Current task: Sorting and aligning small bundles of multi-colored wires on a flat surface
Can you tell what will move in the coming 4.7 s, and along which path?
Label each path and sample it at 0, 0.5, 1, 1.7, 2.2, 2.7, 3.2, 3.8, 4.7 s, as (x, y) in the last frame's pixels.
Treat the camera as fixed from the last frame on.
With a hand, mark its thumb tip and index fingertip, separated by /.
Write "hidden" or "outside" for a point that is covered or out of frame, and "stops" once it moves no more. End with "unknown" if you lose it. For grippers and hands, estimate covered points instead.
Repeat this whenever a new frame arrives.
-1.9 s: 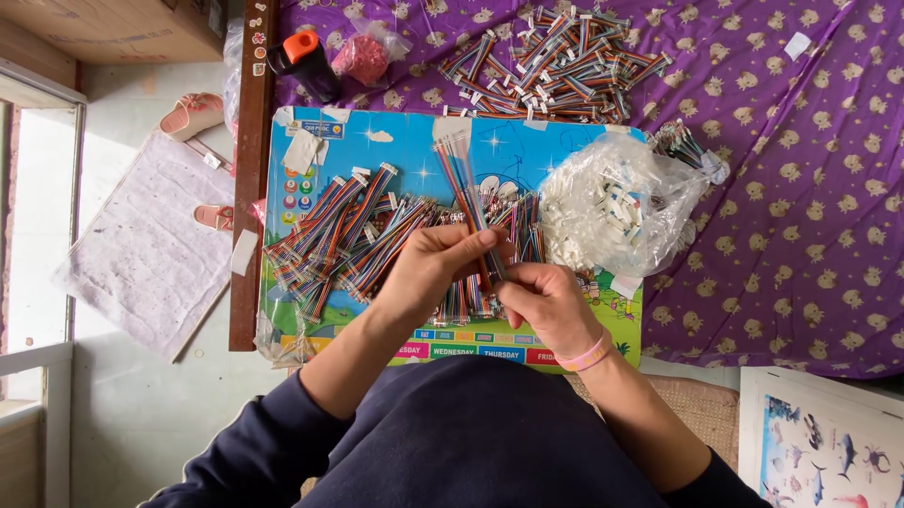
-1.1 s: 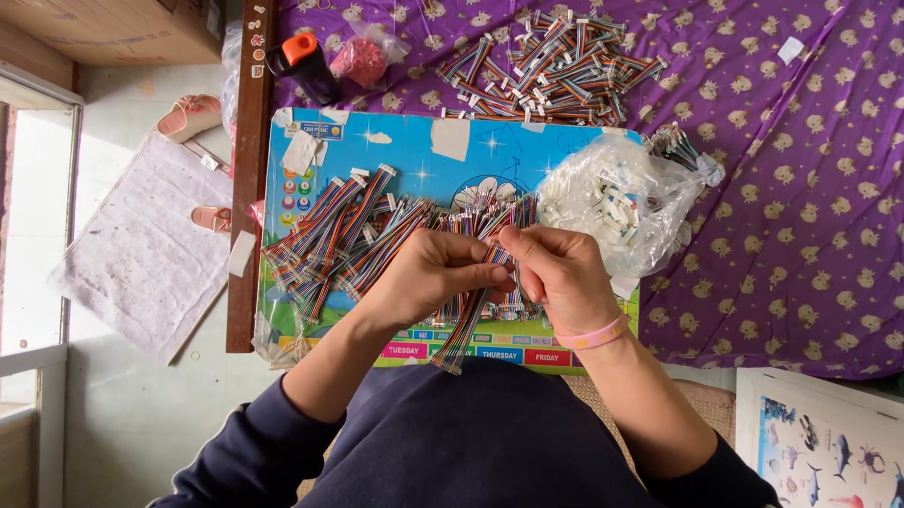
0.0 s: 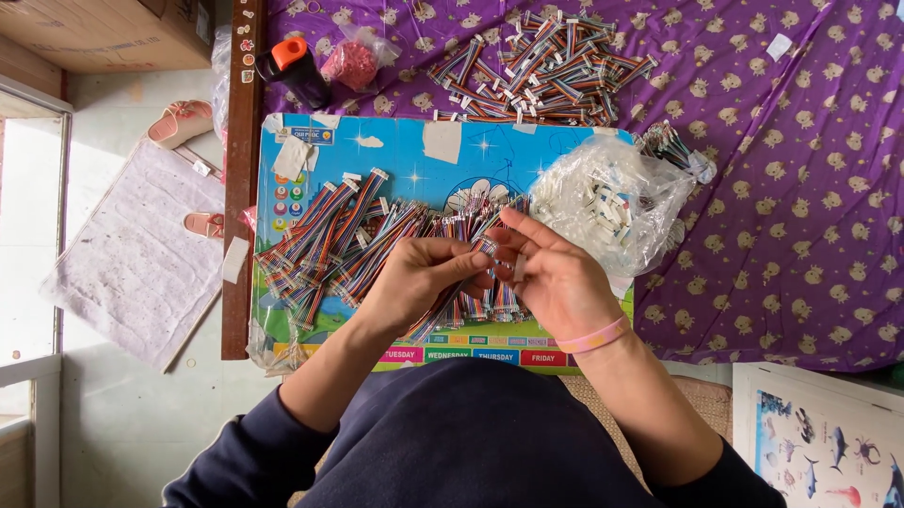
multi-colored wire bundle: (448, 291) (444, 320) (443, 325) (424, 322) stops
small white plastic connector: hidden (498, 269) (492, 288) (504, 293) (510, 298) (504, 293) (501, 294) (500, 302) (492, 302)
left hand: (489, 258)/(490, 273) (498, 309)/(500, 314) (497, 321)/(501, 323) (486, 320)/(489, 327) (491, 321)/(492, 323) (488, 318)/(488, 319) (490, 312)/(487, 320) (489, 319)/(487, 328) (475, 310)/(471, 329)
right hand: (521, 266)/(502, 213) (506, 278)/(489, 251) (502, 295)/(489, 282) (519, 300)/(504, 283) (522, 301)/(507, 286) (512, 298)/(501, 284) (506, 301)/(498, 290) (507, 305)/(500, 299) (490, 305)/(487, 298)

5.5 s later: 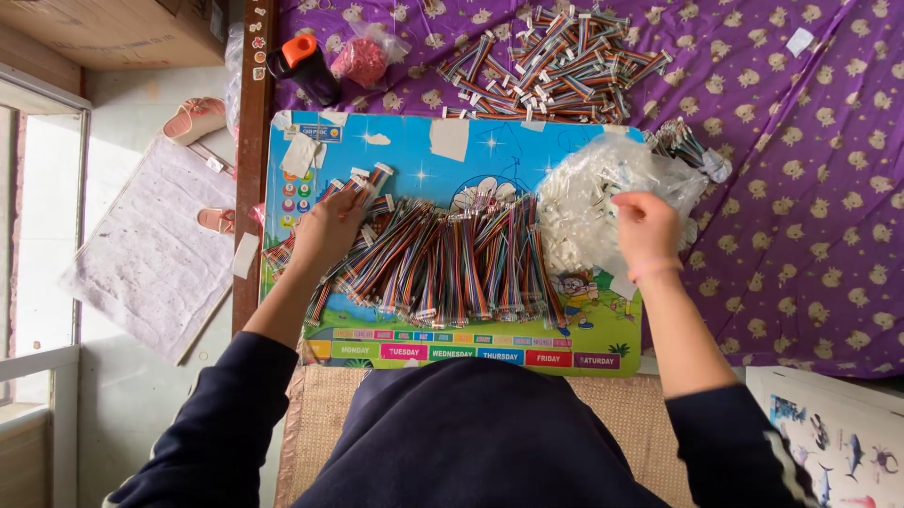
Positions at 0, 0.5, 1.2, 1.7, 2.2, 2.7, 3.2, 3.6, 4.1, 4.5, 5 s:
multi-colored wire bundle: hidden hidden (470, 251) (494, 212) (448, 230) (464, 300) (450, 283) (453, 303) (439, 307) stops
handful of white connectors: hidden hidden (610, 226) (571, 257) (519, 301) (530, 275) (538, 266) (528, 282) (525, 295) (518, 304) (516, 301)
small white plastic connector: hidden hidden hidden hidden hidden hidden hidden (500, 247) (487, 256) (486, 262) (501, 261)
left hand: (362, 210)/(356, 193) (397, 233)/(393, 213) (495, 287)/(493, 282) (485, 273)/(469, 245) (436, 183)/(448, 190) (502, 268)/(497, 284) (487, 246)/(489, 266) (502, 278)/(500, 296) (492, 286)/(489, 302) stops
right hand: (621, 208)/(610, 201) (572, 223)/(581, 211) (624, 206)/(616, 199) (495, 275)/(485, 289) (484, 304)/(477, 310) (484, 228)/(490, 260) (531, 230)/(483, 216) (505, 240)/(491, 233) (502, 258)/(492, 247) (496, 265)/(489, 266) (499, 269)/(488, 267)

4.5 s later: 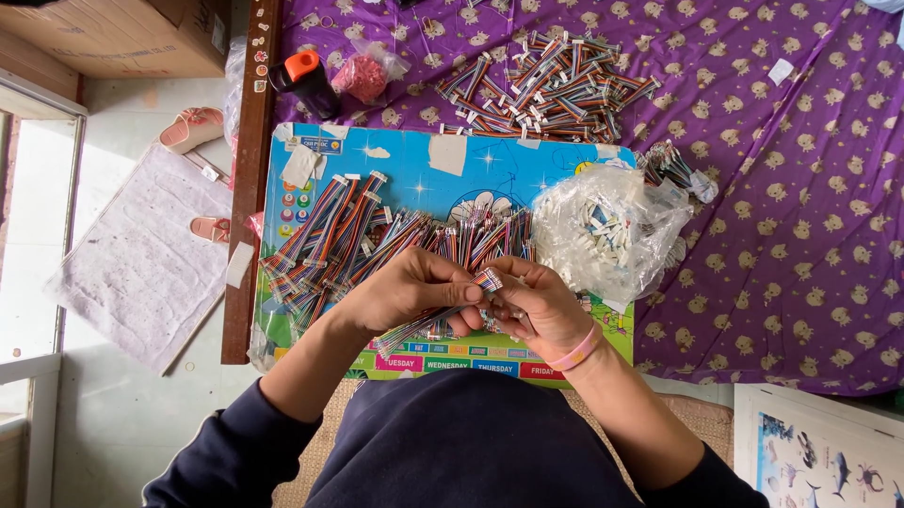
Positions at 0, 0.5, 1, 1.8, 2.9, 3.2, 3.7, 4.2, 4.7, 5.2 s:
multi-colored wire bundle: (435, 316) (432, 311) (419, 316) (419, 316) (419, 313) (419, 311) (417, 311) (418, 313) (423, 311) (422, 318)
handful of white connectors: (514, 315) (512, 312) (542, 308) (548, 297) (548, 297) (547, 294) (548, 291) (546, 292) stops
small white plastic connector: (483, 272) (498, 272) (497, 280) (503, 285) (504, 287) (502, 286) (501, 284) (498, 287) (500, 294) (499, 299)
right hand: (492, 276)/(486, 277) (495, 280)/(484, 278) (508, 288)/(497, 280) (514, 292)/(501, 279) (516, 296)/(507, 285) (514, 294)/(503, 282) (509, 292)/(499, 281) (504, 294)/(498, 286) (503, 302)/(496, 294) (503, 307)/(497, 299)

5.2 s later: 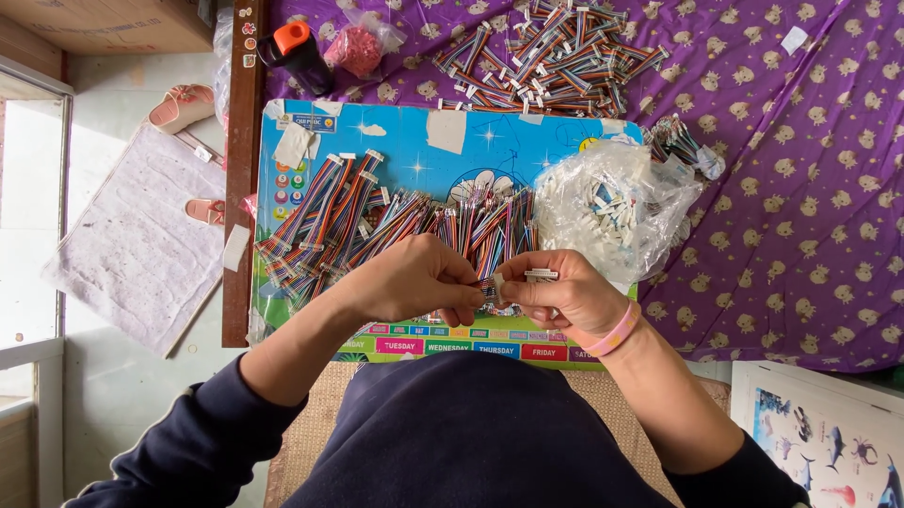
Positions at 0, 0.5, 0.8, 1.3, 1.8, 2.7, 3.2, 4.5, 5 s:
multi-colored wire bundle: (418, 306) (412, 310) (409, 298) (412, 299) (330, 203) stops
multi-colored wire bundle: hidden hidden hidden hidden hidden (510, 207) (478, 218) (495, 293) (489, 291)
handful of white connectors: (542, 279) (531, 279) (521, 282) (526, 291) (569, 268) (551, 318) (542, 330) (568, 280) (562, 282)
small white plastic connector: (499, 285) (488, 276) (482, 278) (481, 262) (386, 198) stops
left hand: (481, 300)/(483, 309) (480, 291)/(480, 311) (469, 293)/(471, 313) (472, 277)/(472, 307) (502, 275)/(477, 280) (525, 271)/(516, 303) (493, 206)/(504, 230) (530, 277)/(519, 297) (525, 275)/(514, 296)
right hand: (502, 291)/(497, 283) (491, 283)/(489, 277) (482, 283)/(474, 280) (487, 273)/(483, 267) (556, 216)/(538, 217) (517, 290)/(514, 297) (503, 297)/(503, 306) (532, 231)/(521, 240) (531, 228)/(521, 245)

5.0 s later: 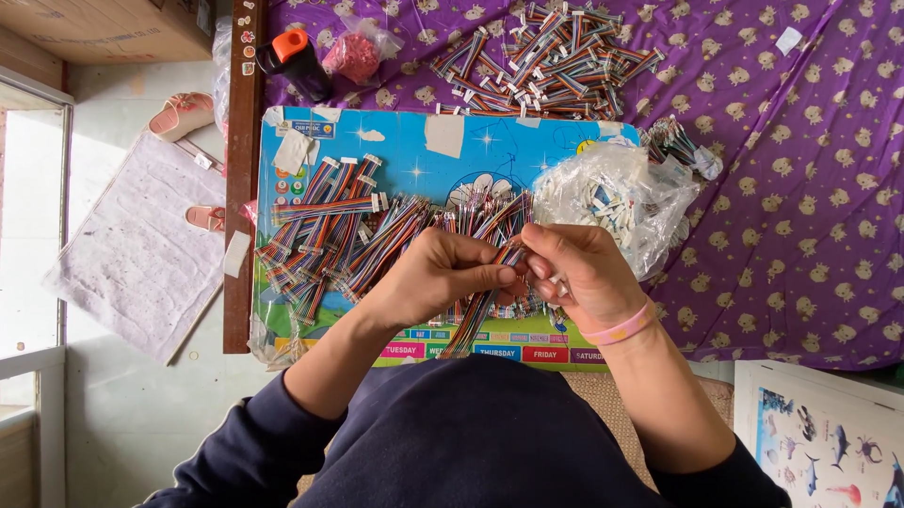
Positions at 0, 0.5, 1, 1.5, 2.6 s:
multi-colored wire bundle: (486, 294) (478, 290) (473, 302) (462, 282) (446, 305)
handful of white connectors: (558, 284) (552, 281) (555, 287) (542, 283) (552, 308)
left hand: (520, 277)/(510, 298) (519, 268)/(512, 291) (512, 272)/(511, 284) (501, 244)/(505, 263) (500, 290)/(502, 300)
right hand: (527, 230)/(517, 247) (522, 234)/(513, 251) (521, 230)/(530, 273) (517, 204)/(520, 267) (516, 283)/(500, 271)

